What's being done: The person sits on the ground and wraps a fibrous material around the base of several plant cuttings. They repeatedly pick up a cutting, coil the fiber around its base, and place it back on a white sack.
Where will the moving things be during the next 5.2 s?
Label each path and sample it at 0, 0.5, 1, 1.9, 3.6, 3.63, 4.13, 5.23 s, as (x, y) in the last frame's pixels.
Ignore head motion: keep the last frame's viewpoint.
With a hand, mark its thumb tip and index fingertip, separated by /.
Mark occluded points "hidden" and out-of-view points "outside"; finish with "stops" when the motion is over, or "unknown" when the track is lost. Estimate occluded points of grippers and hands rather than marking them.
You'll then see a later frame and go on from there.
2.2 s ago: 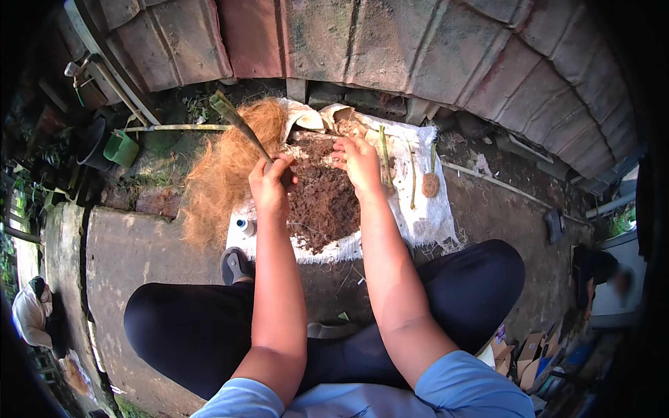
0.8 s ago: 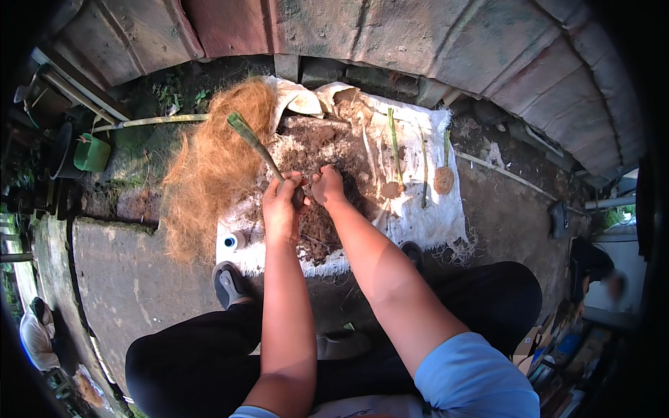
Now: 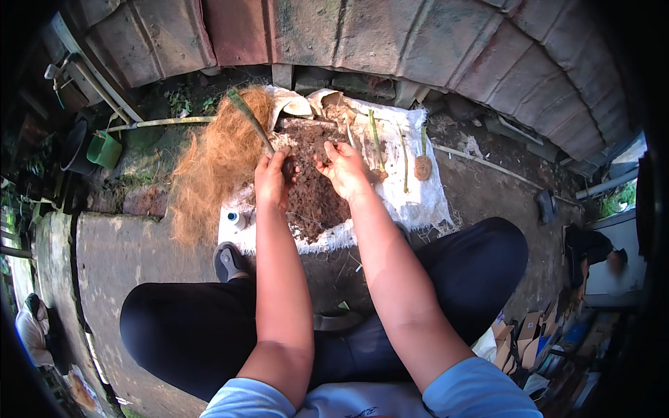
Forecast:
green plant cutting with soil ball: (260, 134) (283, 118) (296, 118) (296, 111) (284, 117) stops
left hand: (281, 150)/(285, 152) (280, 144)/(285, 139) (288, 141)/(299, 138) (290, 142)/(295, 134) (294, 151)/(293, 139) (293, 151)/(292, 139) (277, 147)/(281, 137) (289, 146)/(293, 138)
right hand: (323, 145)/(324, 143) (324, 146)/(322, 137) (308, 149)/(309, 138) (307, 134)/(309, 131) (306, 143)/(310, 134) (306, 142)/(309, 133) (296, 156)/(299, 140) (310, 159)/(306, 131)

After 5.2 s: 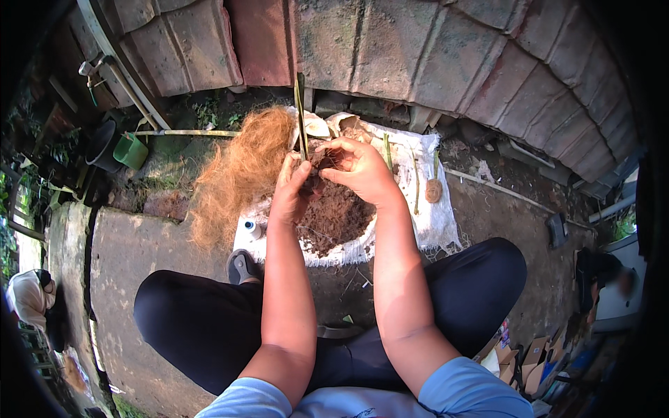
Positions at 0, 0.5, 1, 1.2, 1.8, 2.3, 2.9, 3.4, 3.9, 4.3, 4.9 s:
green plant cutting with soil ball: (303, 134) (319, 135) (303, 133) (301, 136) (299, 128) (270, 139) (292, 133) (295, 134) (297, 125) (288, 136) (295, 138)
left hand: (305, 161)/(309, 155) (320, 169)/(321, 156) (302, 161)/(308, 151) (298, 162)/(304, 156) (296, 151)/(300, 149) (279, 162)/(292, 154) (296, 154)/(309, 151) (293, 151)/(313, 150) (285, 152)/(304, 135) (289, 151)/(299, 131) (287, 155)/(294, 146)
right hand: (323, 174)/(321, 148) (329, 172)/(329, 147) (316, 161)/(324, 141) (309, 170)/(313, 145) (313, 150)/(320, 137) (345, 136)/(353, 132) (331, 141)/(307, 142) (297, 173)/(301, 148) (315, 155)/(308, 137) (321, 156)/(306, 138) (324, 149)/(305, 153)

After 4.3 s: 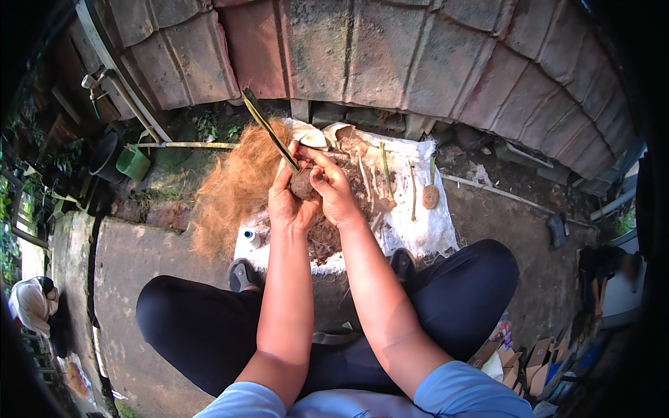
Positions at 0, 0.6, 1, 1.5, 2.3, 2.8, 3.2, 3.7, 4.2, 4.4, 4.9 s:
green plant cutting with soil ball: (282, 148) (289, 150) (297, 153) (319, 149) (321, 139) (291, 143) (299, 145) (289, 151) (321, 147) (345, 150) (287, 161)
left hand: (283, 162)/(293, 143) (283, 166)/(289, 158) (292, 164)/(294, 154) (295, 161)/(298, 156) (330, 166)/(308, 152) (289, 174)/(301, 165) (286, 165)/(300, 161) (281, 174)/(298, 164) (285, 166)/(286, 163) (304, 164)/(317, 159) (321, 167)/(314, 161)
right hand: (312, 167)/(299, 150) (316, 160)/(299, 164) (327, 160)/(308, 167) (325, 163)/(313, 155) (349, 155)/(317, 152) (323, 154)/(308, 153) (312, 160)/(297, 162) (322, 155)/(299, 151) (327, 157)/(304, 171) (351, 155)/(325, 169) (338, 151)/(316, 158)

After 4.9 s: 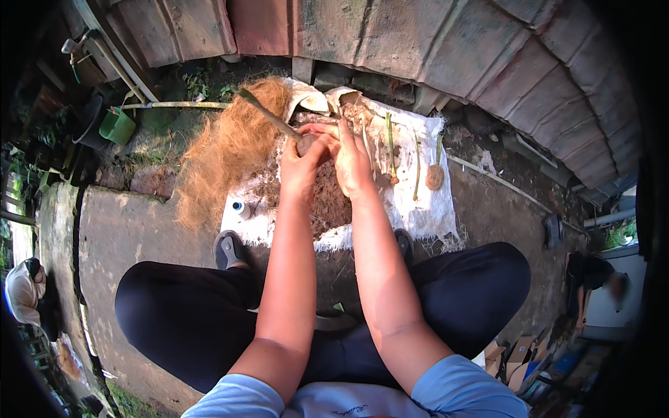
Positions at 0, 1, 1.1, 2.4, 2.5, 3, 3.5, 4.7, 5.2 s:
green plant cutting with soil ball: (284, 126) (268, 157) (268, 157) (294, 129) (294, 126) (314, 117) (318, 119) (344, 128) (305, 113)
left hand: (324, 136)/(316, 129) (288, 164)/(294, 171) (287, 165)/(293, 173) (300, 147)/(310, 149) (302, 149)/(311, 145) (300, 143)/(312, 137) (321, 142)/(321, 138) (326, 158)/(330, 146) (310, 134)/(316, 132)
right hand: (346, 119)/(319, 125) (309, 193)/(312, 182) (308, 194)/(312, 181) (336, 147)/(338, 143) (339, 144)/(341, 141) (338, 142)/(341, 139) (331, 143)/(333, 139) (348, 162)/(343, 153) (326, 142)/(336, 133)

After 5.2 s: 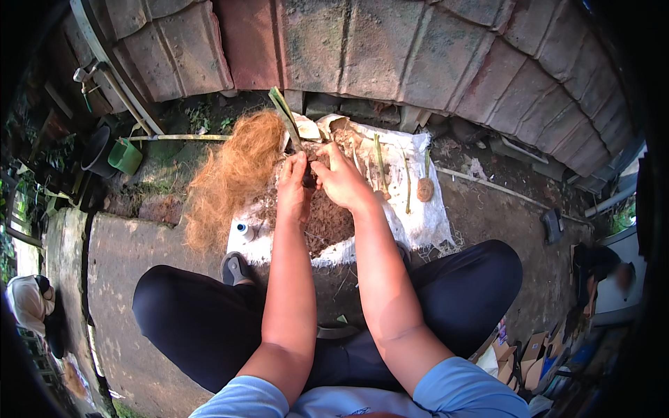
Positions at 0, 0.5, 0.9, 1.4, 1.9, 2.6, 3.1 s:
green plant cutting with soil ball: (296, 139) (300, 136) (306, 141) (301, 132) (311, 128) (290, 131) (278, 141)
left hand: (301, 157)/(307, 154) (300, 155)/(309, 157) (295, 158)/(310, 159) (304, 149)/(315, 149) (312, 155)/(315, 160) (292, 153)/(299, 156) (271, 156)/(292, 156)
right hand: (316, 162)/(324, 154) (311, 171)/(317, 158) (316, 176)/(314, 166) (313, 141)/(331, 136) (314, 147)/(316, 153) (336, 135)/(330, 144) (333, 158)/(332, 167)

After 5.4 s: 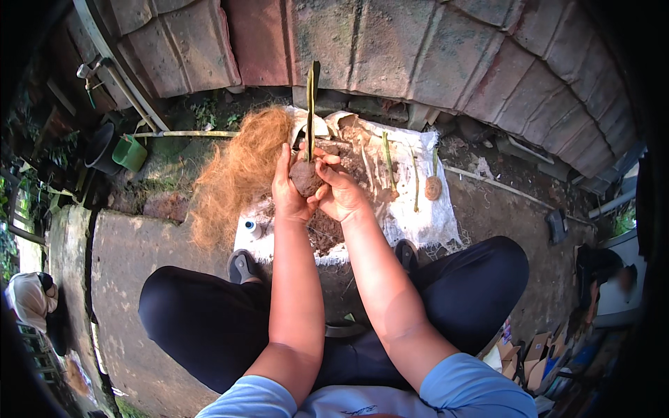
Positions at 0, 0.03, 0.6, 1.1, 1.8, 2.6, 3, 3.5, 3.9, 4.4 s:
green plant cutting with soil ball: (310, 137) (310, 136) (286, 127) (300, 124) (301, 123) (322, 137) (300, 134) (316, 124) (301, 121) (304, 121)
left hand: (281, 147)/(318, 153) (280, 146)/(319, 151) (292, 152)/(299, 139) (337, 178)/(325, 144) (333, 166)/(322, 137) (337, 201)/(339, 170) (324, 188)/(321, 162) (332, 186)/(326, 149) (333, 180)/(328, 145) (333, 175)/(322, 139)
right hand: (321, 163)/(307, 148) (322, 160)/(309, 147) (314, 144)/(303, 137) (326, 157)/(313, 138) (307, 153)/(310, 134) (320, 175)/(308, 158) (298, 164)/(296, 151) (321, 149)/(309, 144) (311, 158)/(308, 134) (309, 147)/(309, 135)

